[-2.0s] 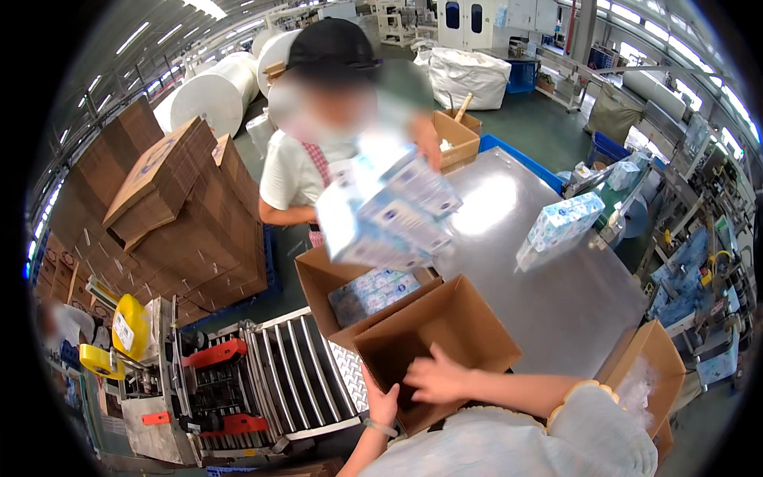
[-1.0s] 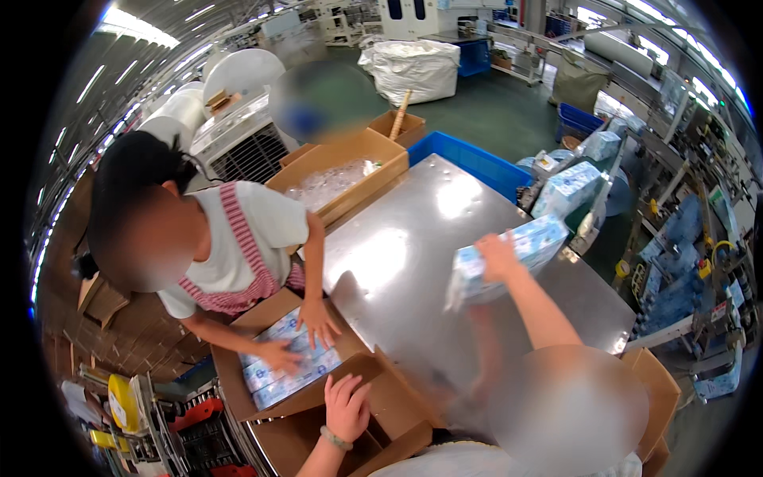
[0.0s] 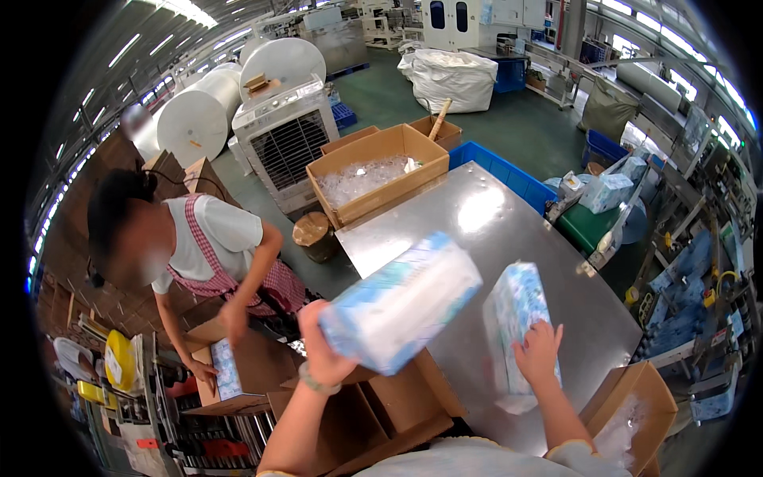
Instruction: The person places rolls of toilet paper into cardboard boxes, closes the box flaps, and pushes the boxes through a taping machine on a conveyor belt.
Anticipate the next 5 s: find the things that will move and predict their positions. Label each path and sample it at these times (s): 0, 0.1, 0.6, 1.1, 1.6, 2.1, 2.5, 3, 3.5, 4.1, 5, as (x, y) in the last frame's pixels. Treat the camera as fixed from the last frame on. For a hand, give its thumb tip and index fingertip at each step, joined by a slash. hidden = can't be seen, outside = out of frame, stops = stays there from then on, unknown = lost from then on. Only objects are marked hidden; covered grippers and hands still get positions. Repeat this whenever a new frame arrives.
blue floral toilet paper pack: (399, 303) (335, 318) (390, 432) (403, 430) (402, 423) (402, 423) (402, 423) (402, 423) (402, 423) hidden hidden
blue floral toilet paper pack: (522, 328) (514, 339) (421, 321) (380, 407) (388, 404) (387, 401) (387, 401) (387, 401) (387, 401) (387, 401) hidden
blue floral toilet paper pack: (606, 192) (606, 192) (606, 192) (606, 192) (606, 192) (521, 254) (458, 290) (394, 298) (235, 355) (250, 389) (365, 383)
blue floral toilet paper pack: hidden hidden hidden hidden (585, 196) (585, 196) (570, 230) (524, 325) (459, 314) (391, 431) (399, 421)
left hand: (364, 341)/(331, 308) (338, 381)/(299, 339) (395, 446)/(395, 418) (394, 459)/(389, 442) (364, 432)/(357, 417) (408, 353)/(410, 336) (437, 328)/(443, 291) (374, 322)/(369, 294) (280, 391)/(239, 372) (297, 432)/(264, 408) (377, 382)/(384, 360)
right hand: (515, 346)/(527, 329) (513, 349)/(535, 314) (454, 357)/(472, 311) (385, 417)/(351, 404) (430, 318)/(426, 312) (494, 278)/(490, 255) (529, 228)/(547, 221) (519, 351)/(528, 336) (492, 339)/(516, 307) (391, 443)/(359, 432) (609, 411)/(615, 407)

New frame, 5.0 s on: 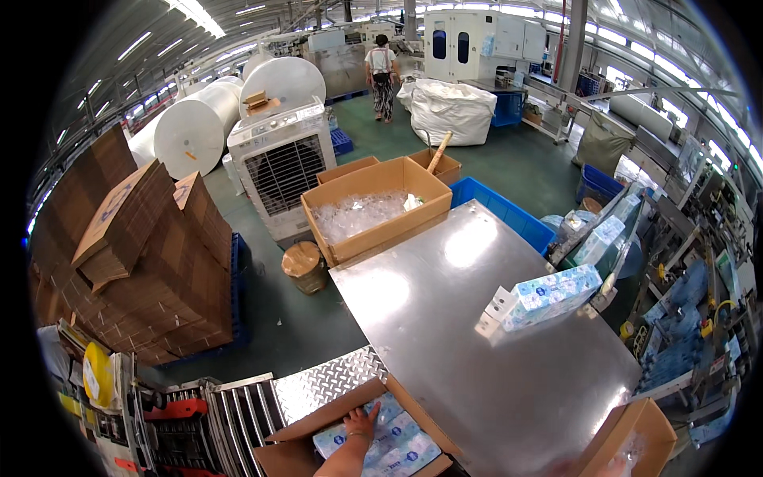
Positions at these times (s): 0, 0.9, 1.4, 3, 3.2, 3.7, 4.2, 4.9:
blue floral toilet paper pack: (551, 297) (551, 297) (551, 297) (551, 297) (551, 297) (551, 297) (554, 365) (468, 387)
blue floral toilet paper pack: (600, 240) (600, 240) (600, 240) (600, 240) (600, 240) (534, 283) (519, 354) (348, 455)
small clear plastic packet: hidden hidden (601, 475) (328, 448) hidden hidden hidden hidden
left hand: (369, 425)/(377, 403) (392, 470)/(383, 449) (383, 471)/(386, 461) (344, 450)/(335, 447) (358, 428)/(354, 419) (417, 419)/(418, 409) (465, 387)/(449, 351) outside/(319, 464)
right hand: (610, 451)/(616, 446) outside outside/(595, 476) (628, 445)/(635, 446) (603, 370)/(615, 358) (476, 316)/(465, 294) (530, 372)/(542, 365) (491, 420)/(516, 391)

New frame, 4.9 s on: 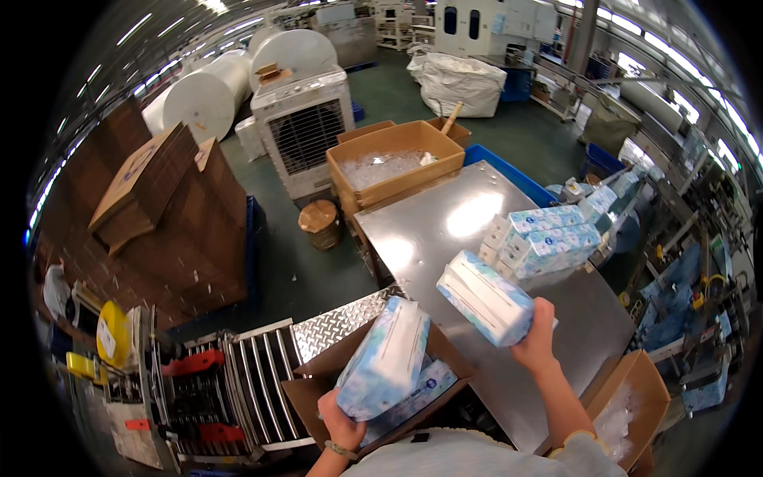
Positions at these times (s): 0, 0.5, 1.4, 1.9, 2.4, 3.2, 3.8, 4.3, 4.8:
cardboard box: (379, 388) (379, 388) (374, 383) (285, 405) (265, 407) (251, 400) (197, 388) (173, 412) (173, 412)
blue floral toilet paper pack: (485, 298) (368, 364) (282, 381) (282, 381) (282, 381) hidden hidden hidden hidden
blue floral toilet paper pack: (384, 358) (398, 414) (398, 405) (398, 405) hidden hidden hidden hidden hidden
left hand: (369, 408)/(348, 385) (379, 408)/(363, 387) (322, 421)/(301, 415) (259, 423)/(245, 411) (270, 425)/(248, 397) (277, 410)/(257, 394) (215, 387)/(198, 381) outside/(173, 475) unknown
right hand: (505, 331)/(526, 297) (380, 389)/(345, 387) (435, 345)/(437, 338) (338, 392)/(340, 374) (299, 413)/(296, 381) (308, 403)/(317, 409) (239, 367)/(251, 356) (258, 375)/(261, 376) (338, 406)/(344, 408)

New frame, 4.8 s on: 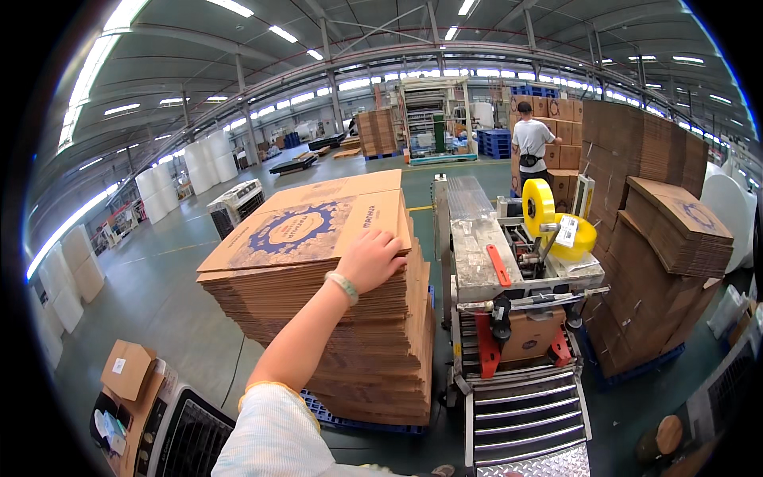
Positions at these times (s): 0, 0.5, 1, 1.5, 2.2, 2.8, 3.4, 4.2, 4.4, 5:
cardboard box: (308, 222) (339, 240) (573, 462) outside outside outside (504, 463) outside outside outside
left hand: (395, 258)/(392, 247) (474, 311)/(467, 308) (620, 355)/(606, 354) (556, 453)/(552, 411) outside outside (508, 383)/(505, 398) (532, 472)/(534, 469) (510, 449)/(516, 433) unknown

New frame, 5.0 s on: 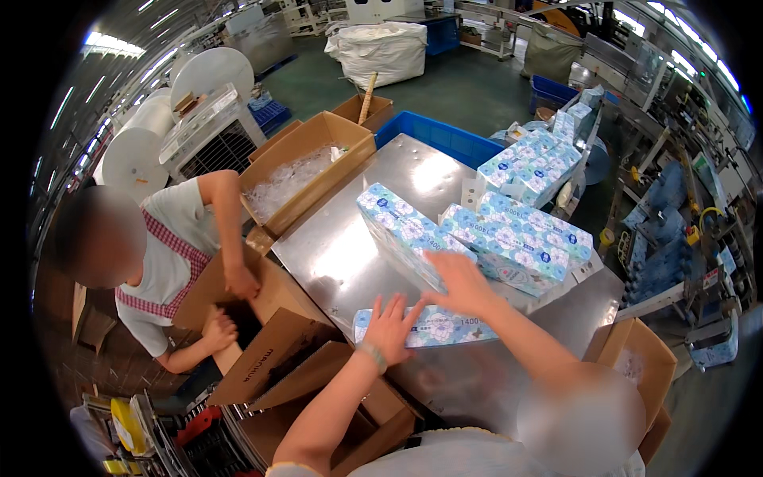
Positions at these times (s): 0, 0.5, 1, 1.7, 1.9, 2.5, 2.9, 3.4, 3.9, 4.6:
blue floral toilet paper pack: (429, 326) (356, 397) (354, 443) (379, 424) (379, 424) (379, 424) hidden hidden hidden hidden
blue floral toilet paper pack: (411, 235) (444, 290) (358, 329) (360, 407) (363, 402) (363, 402) (363, 402) (363, 402) hidden hidden
blue floral toilet paper pack: (501, 250) (501, 250) (501, 250) (501, 250) (488, 274) (462, 307) (428, 345) (351, 455) (381, 438) (376, 434)
blue floral toilet paper pack: (536, 227) (536, 227) (536, 227) (536, 227) (536, 227) (507, 299) (517, 319) (376, 344) (321, 418) (345, 390)
left hand: (412, 347)/(418, 308) (340, 420)/(348, 393) (347, 457)/(345, 437) (360, 438)/(355, 422) (372, 397)/(371, 386) (444, 332)/(468, 288) (467, 378)/(493, 364) (353, 468)/(332, 447) (392, 455)/(377, 424) (372, 417)/(356, 390)
right hand: (431, 300)/(434, 260) (483, 338)/(484, 287) (391, 375)/(358, 328) (365, 411)/(362, 404) (476, 280)/(469, 261) (554, 361)/(556, 307) (517, 337)/(513, 286) (433, 366)/(435, 341) (344, 424)/(308, 434) (515, 359)/(518, 345)

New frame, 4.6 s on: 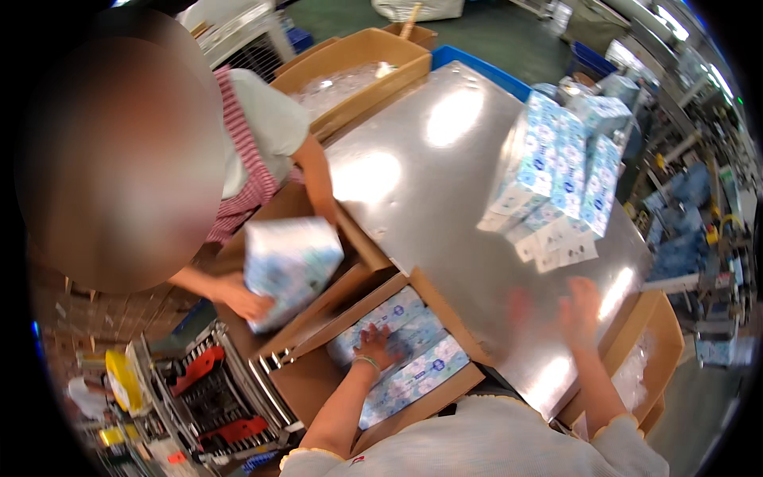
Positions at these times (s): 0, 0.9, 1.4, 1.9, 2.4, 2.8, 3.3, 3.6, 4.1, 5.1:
blue floral toilet paper pack: (600, 187) (600, 187) (600, 187) (600, 187) (615, 214) (548, 244) (513, 259) (506, 303) (407, 383) (403, 383)
blue floral toilet paper pack: (602, 114) (602, 114) (602, 114) (602, 114) (602, 114) (602, 114) (563, 173) (586, 268) (477, 322) (355, 328)
small clear plastic packet: hidden hidden (605, 369) (386, 348) hidden hidden hidden hidden hidden hidden
left hand: (403, 358)/(386, 327) (380, 364)/(374, 352) (385, 363)/(381, 351) (390, 368)/(382, 349) (381, 358)/(378, 348) (484, 279)/(493, 238) (468, 284)/(485, 249) (440, 339)/(394, 314) (378, 379)/(359, 355) (364, 362)/(329, 344)
right hand: (569, 309)/(574, 295) (598, 389)/(602, 389) (622, 364)/(618, 357) (415, 358)/(402, 344) (575, 222)/(569, 188) (533, 215)/(537, 166) (584, 222)/(595, 179) (578, 275)/(610, 240) (523, 310)/(488, 298) (395, 333)/(378, 303)

